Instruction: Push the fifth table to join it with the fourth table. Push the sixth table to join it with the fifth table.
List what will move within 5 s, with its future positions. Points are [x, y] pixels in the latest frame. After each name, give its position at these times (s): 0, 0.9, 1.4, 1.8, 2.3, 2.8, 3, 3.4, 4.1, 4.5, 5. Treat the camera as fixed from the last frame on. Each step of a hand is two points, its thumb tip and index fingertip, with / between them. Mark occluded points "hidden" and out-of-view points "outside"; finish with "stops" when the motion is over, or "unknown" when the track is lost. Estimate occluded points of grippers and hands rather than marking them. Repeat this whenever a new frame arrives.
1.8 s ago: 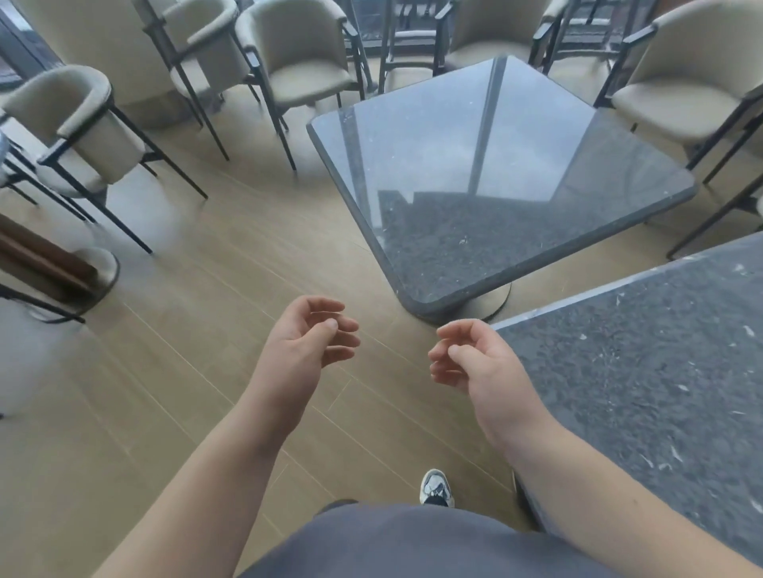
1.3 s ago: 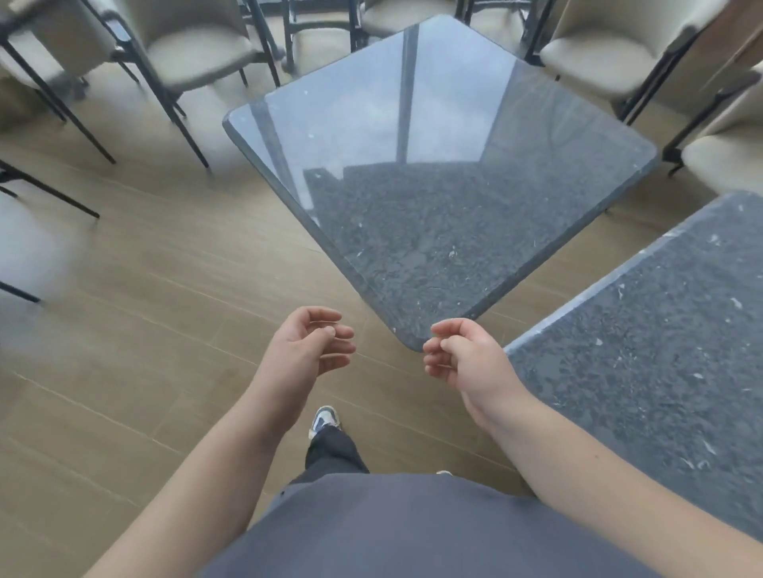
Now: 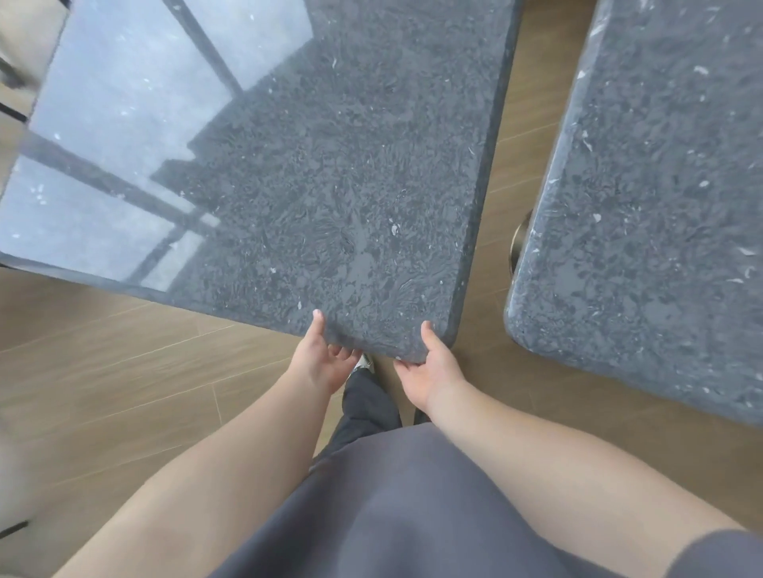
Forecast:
square dark gray stone-top pedestal table: [292, 113] [287, 121] [289, 115] [294, 115] [294, 115] [306, 126] [323, 92] stops
left hand: [324, 306]/[344, 317] [322, 298]/[338, 316] [352, 291]/[368, 307] [367, 288]/[380, 306] [372, 287]/[386, 303] [361, 322]/[366, 329] [328, 344]/[340, 336] [172, 422]/[183, 406] outside outside outside
right hand: [420, 318]/[411, 328] [422, 319]/[419, 328] [453, 303]/[449, 313] [466, 295]/[462, 306] [472, 292]/[469, 304] [458, 315]/[456, 315] [447, 331]/[441, 331] [296, 350]/[283, 347] outside outside outside

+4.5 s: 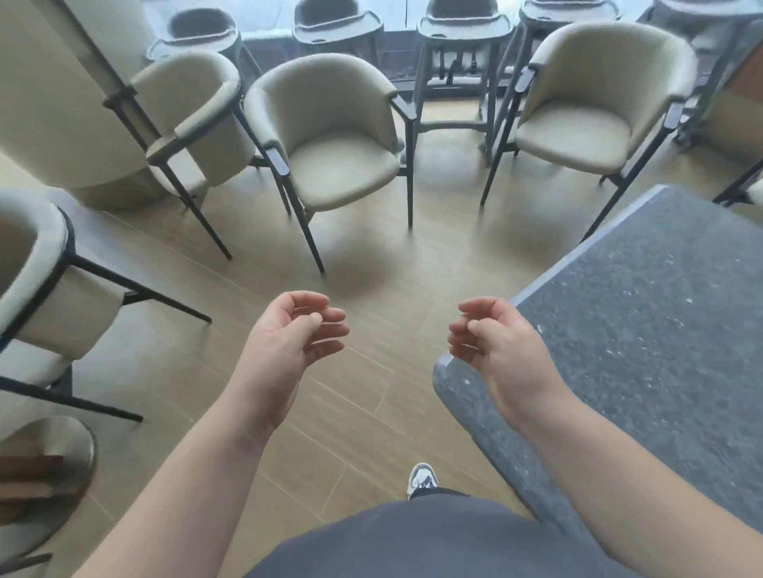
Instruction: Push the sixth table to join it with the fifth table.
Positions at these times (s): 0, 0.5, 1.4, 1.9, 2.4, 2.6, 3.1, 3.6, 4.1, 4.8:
left hand: [312, 319]/[324, 305] [295, 167]/[306, 159] [489, 29]/[500, 27] outside/[607, 2] outside outside outside outside outside outside
right hand: [471, 329]/[458, 312] [399, 176]/[392, 162] [563, 74]/[565, 57] [654, 37]/[657, 22] [744, 2]/outside outside outside outside outside outside

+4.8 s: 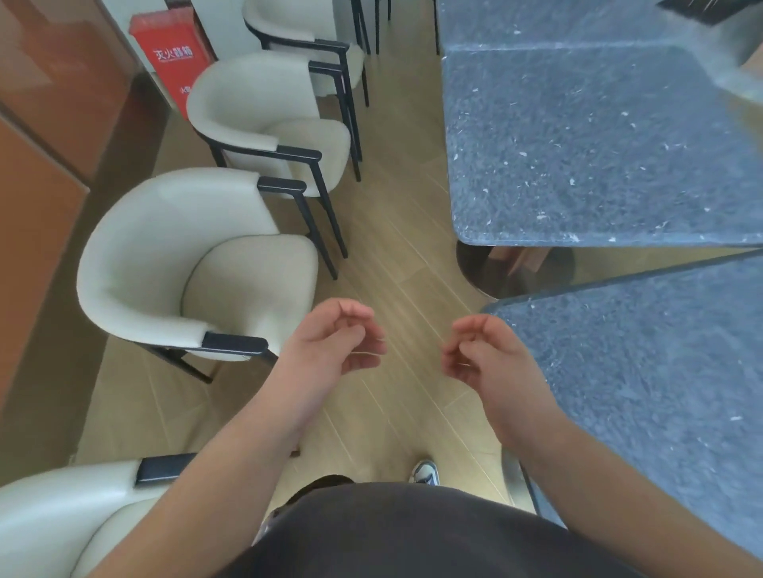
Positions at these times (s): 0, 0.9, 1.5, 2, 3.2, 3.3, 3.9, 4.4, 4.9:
square dark gray stone-top pedestal table: [674, 399] [674, 399] [674, 399] [674, 399] [709, 462] [712, 463] [709, 464] [699, 448] [691, 442]
left hand: [352, 332]/[371, 320] [432, 198]/[444, 196] [482, 290]/[491, 294] [503, 322]/[493, 335] [509, 324]/[504, 332] [508, 324]/[503, 332] [508, 320]/[504, 326] [509, 295]/[503, 302] [515, 278]/[505, 286]
right hand: [464, 349]/[449, 332] [490, 264]/[493, 247] [501, 363]/[507, 357] [512, 389]/[498, 385] [558, 441]/[529, 437] [558, 441]/[528, 437] [554, 435]/[528, 430] [543, 401]/[518, 399] [539, 380]/[518, 377]

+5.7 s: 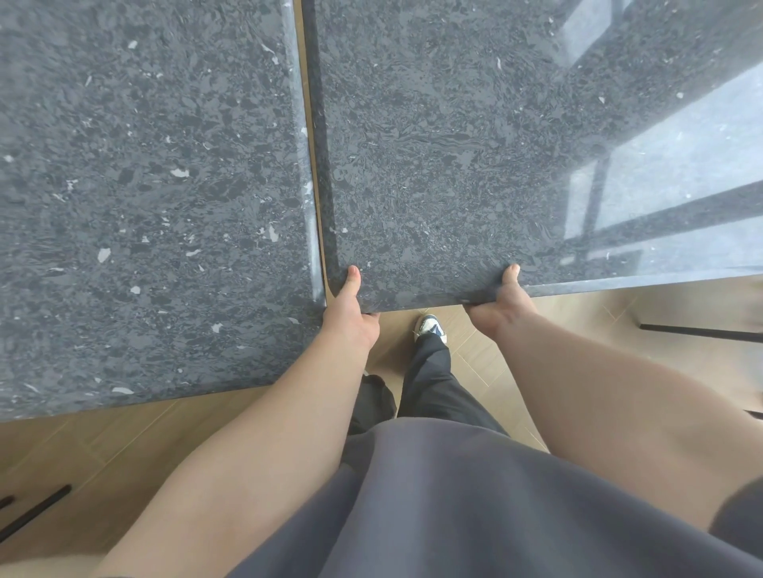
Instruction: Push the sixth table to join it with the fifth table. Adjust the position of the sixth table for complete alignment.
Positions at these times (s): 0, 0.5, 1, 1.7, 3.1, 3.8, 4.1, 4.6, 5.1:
square dark gray stone-top pedestal table: [525, 113] [521, 114] [519, 112] outside stops
left hand: [359, 262]/[366, 278] [355, 258]/[361, 278] [355, 261]/[358, 278] [411, 314]/[408, 299] outside outside outside outside outside
right hand: [502, 257]/[483, 273] [501, 257]/[481, 272] [501, 258]/[480, 272] [568, 314]/[547, 299] outside outside outside outside outside

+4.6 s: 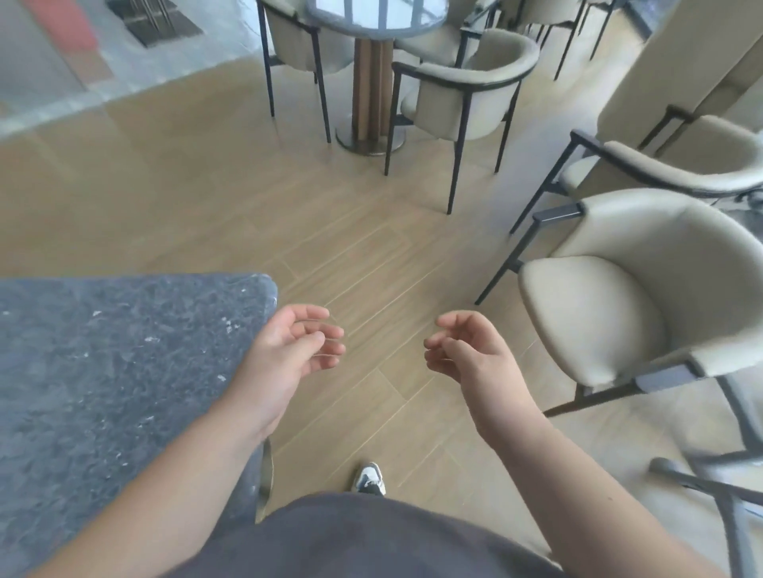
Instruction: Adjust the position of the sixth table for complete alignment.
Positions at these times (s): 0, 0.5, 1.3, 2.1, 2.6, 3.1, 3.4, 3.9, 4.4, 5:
square dark gray stone-top pedestal table: [95, 399] [95, 399] [95, 399] [95, 399] [95, 399] [95, 399] [95, 399] [95, 399] [95, 399] [13, 463]
left hand: [314, 339]/[327, 319] [352, 164]/[359, 148] [229, 85]/[226, 69] [52, 54]/[40, 38] outside outside outside outside outside outside
right hand: [448, 345]/[436, 326] [450, 158]/[439, 144] [302, 45]/[287, 38] [104, 6]/outside outside outside outside outside outside outside

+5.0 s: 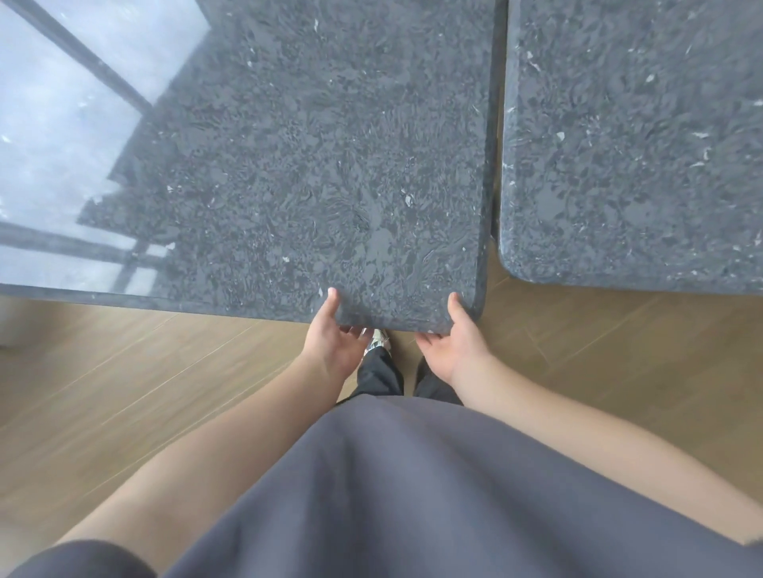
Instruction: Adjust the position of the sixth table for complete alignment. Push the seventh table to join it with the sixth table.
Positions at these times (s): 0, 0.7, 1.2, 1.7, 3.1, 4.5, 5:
square dark gray stone-top pedestal table: [268, 113] [269, 113] [263, 109] [268, 104] [251, 78] stops
left hand: [342, 285]/[355, 295] [337, 282]/[348, 297] [347, 281]/[358, 294] [355, 277]/[366, 291] [320, 381]/[330, 361] outside outside
right hand: [446, 290]/[433, 302] [453, 292]/[429, 311] [454, 287]/[438, 300] [457, 280]/[444, 292] [596, 433]/[603, 405] outside outside

